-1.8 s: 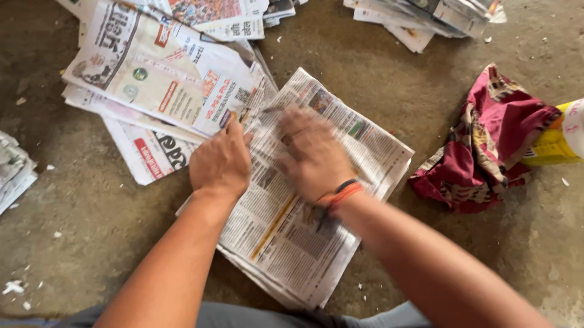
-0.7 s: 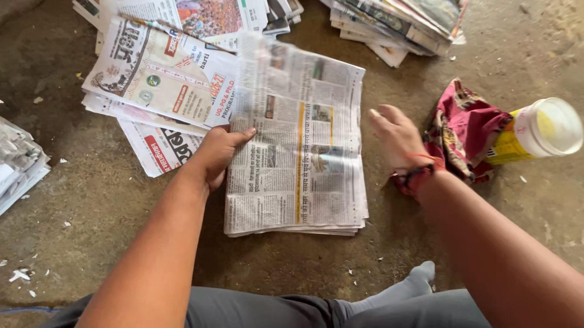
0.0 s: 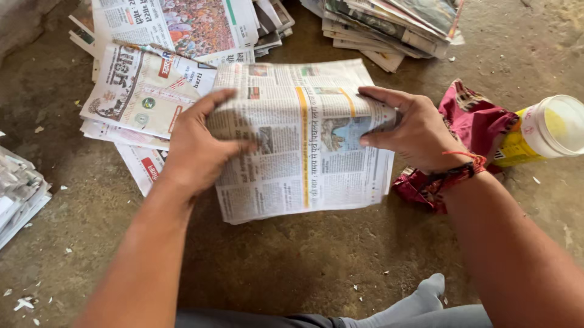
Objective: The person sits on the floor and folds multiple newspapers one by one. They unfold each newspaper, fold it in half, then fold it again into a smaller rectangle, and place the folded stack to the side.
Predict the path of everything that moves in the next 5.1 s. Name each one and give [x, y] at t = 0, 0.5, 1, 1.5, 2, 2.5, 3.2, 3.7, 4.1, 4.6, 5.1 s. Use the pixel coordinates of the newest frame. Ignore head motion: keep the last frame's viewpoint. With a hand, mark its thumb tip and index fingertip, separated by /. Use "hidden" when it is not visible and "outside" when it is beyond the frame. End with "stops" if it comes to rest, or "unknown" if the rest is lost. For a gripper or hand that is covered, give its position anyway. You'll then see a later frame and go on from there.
newspaper with yellow stripe: [306, 137] [333, 143] [318, 171] [334, 136] [317, 172] [313, 160] [312, 182] [307, 184] [304, 176] [292, 181] [304, 169]
left hand: [256, 147]/[228, 91] [237, 120]/[237, 126] [239, 142]/[232, 149] [259, 153]/[260, 148] [245, 190]/[234, 185] [301, 195]/[290, 146] [254, 201]/[254, 191] [246, 187]/[223, 180] [278, 186]/[271, 152] [278, 195]/[258, 156] [273, 184]/[256, 148]
right hand: [366, 141]/[365, 89] [405, 102]/[402, 102] [289, 227]/[285, 155] [311, 142]/[301, 122] [354, 120]/[354, 128] [295, 100]/[304, 89] [316, 212]/[297, 185] [310, 219]/[294, 191] [299, 229]/[291, 189] [297, 166]/[305, 132] [318, 155]/[332, 123]

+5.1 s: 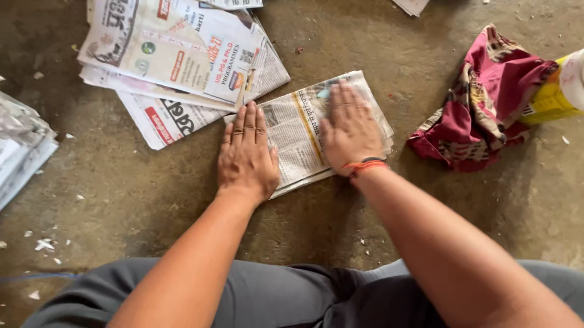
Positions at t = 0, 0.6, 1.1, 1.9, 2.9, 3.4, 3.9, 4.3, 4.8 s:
newspaper with yellow stripe: [306, 135] [289, 144] [273, 103] [274, 119] [246, 67] outside [14, 132] [30, 138] [2, 138]
left hand: [273, 151]/[254, 112] [269, 111]/[249, 108] [237, 110]/[222, 116] [225, 88]/[239, 99] [12, 77]/outside outside outside outside outside
right hand: [321, 120]/[336, 84] [350, 114]/[361, 87] [302, 105]/[326, 111] [321, 85]/[324, 99] [274, 55]/[274, 55] outside outside outside outside

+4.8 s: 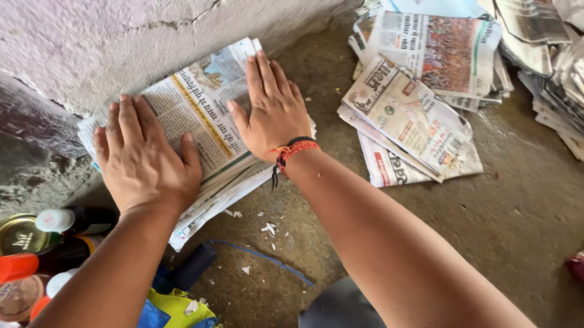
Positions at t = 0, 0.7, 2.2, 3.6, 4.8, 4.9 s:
newspaper with yellow stripe: [196, 123] [170, 91] [170, 91] hidden hidden hidden
newspaper with beige portrait advertisement: [406, 118] [405, 127] [485, 185] [528, 193] [532, 215] [504, 210]
left hand: [187, 136]/[129, 95] [203, 139]/[151, 97] [447, 216]/[424, 203] [559, 262]/[534, 232] [520, 253]/[523, 211] [487, 231]/[475, 205]
right hand: [233, 103]/[255, 56] [394, 180]/[398, 152] [554, 227]/[550, 219] outside outside [565, 212]/[583, 183]

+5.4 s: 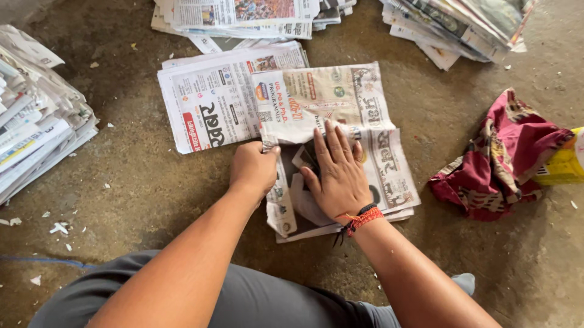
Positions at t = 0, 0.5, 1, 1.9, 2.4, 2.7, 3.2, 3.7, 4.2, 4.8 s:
newspaper with beige portrait advertisement: [333, 150] [338, 150] [333, 150] [331, 138] [329, 146] [334, 141] [338, 153] [338, 149] [321, 176] [308, 170]
left hand: [279, 148]/[272, 155] [287, 155]/[277, 161] [286, 129]/[295, 147] [273, 125]/[277, 121] [268, 132]/[275, 123] [264, 135]/[271, 124] [261, 139]/[277, 128] [266, 141]/[273, 138] [251, 127]/[248, 135] [246, 122]/[239, 124]
right hand: [303, 169]/[319, 129] [309, 169]/[326, 132] [345, 150]/[369, 122] [388, 151]/[382, 139] [386, 149]/[382, 140] [387, 151]/[381, 140] [400, 144]/[391, 139] [389, 155]/[383, 147] [389, 147]/[379, 142] [282, 217]/[279, 140]

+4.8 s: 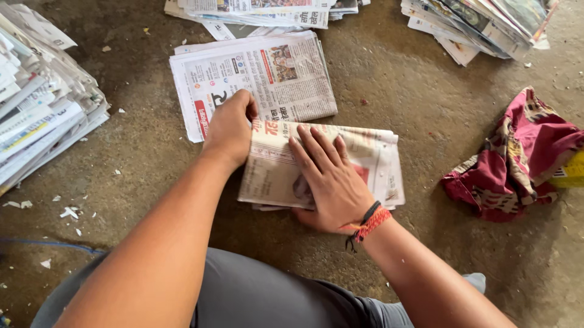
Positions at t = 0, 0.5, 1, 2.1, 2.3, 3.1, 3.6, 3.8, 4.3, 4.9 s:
newspaper with beige portrait advertisement: [321, 166] [333, 164] [336, 167] [330, 158] [332, 155] [339, 152] [347, 171] [358, 119] [373, 96] [374, 115]
left hand: [258, 115]/[251, 116] [257, 128]/[252, 124] [258, 121]/[254, 148] [304, 157]/[300, 117] [300, 156]/[296, 120] [302, 150]/[291, 112] [310, 179]/[301, 164] [307, 155]/[316, 143] [349, 143]/[327, 110] [324, 168]/[320, 129]
right hand: [293, 213]/[293, 135] [315, 190]/[293, 148] [323, 202]/[296, 159] [328, 151]/[343, 112] [337, 122]/[365, 93] [371, 168]/[385, 143] [339, 202]/[369, 173] [370, 165]/[397, 157] [400, 144]/[386, 138] [397, 148]/[387, 143]

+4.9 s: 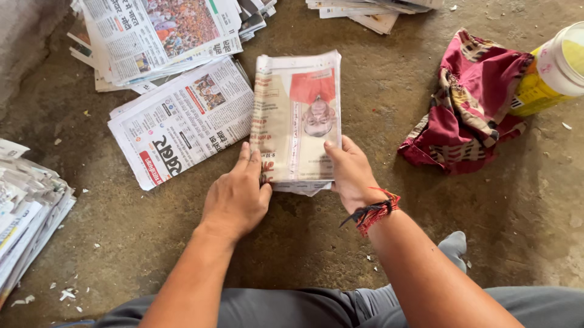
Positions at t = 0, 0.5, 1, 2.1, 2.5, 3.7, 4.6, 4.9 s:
newspaper with beige portrait advertisement: [295, 123] [293, 128] [285, 130] [265, 151] outside outside outside outside
left hand: [264, 187]/[251, 152] [257, 174]/[253, 175] [256, 194]/[249, 176] [183, 168]/[179, 170] outside outside outside outside
right hand: [328, 145]/[321, 142] [323, 159]/[325, 161] [306, 175]/[325, 149] [311, 136]/[296, 138] outside/[0, 210] outside outside outside

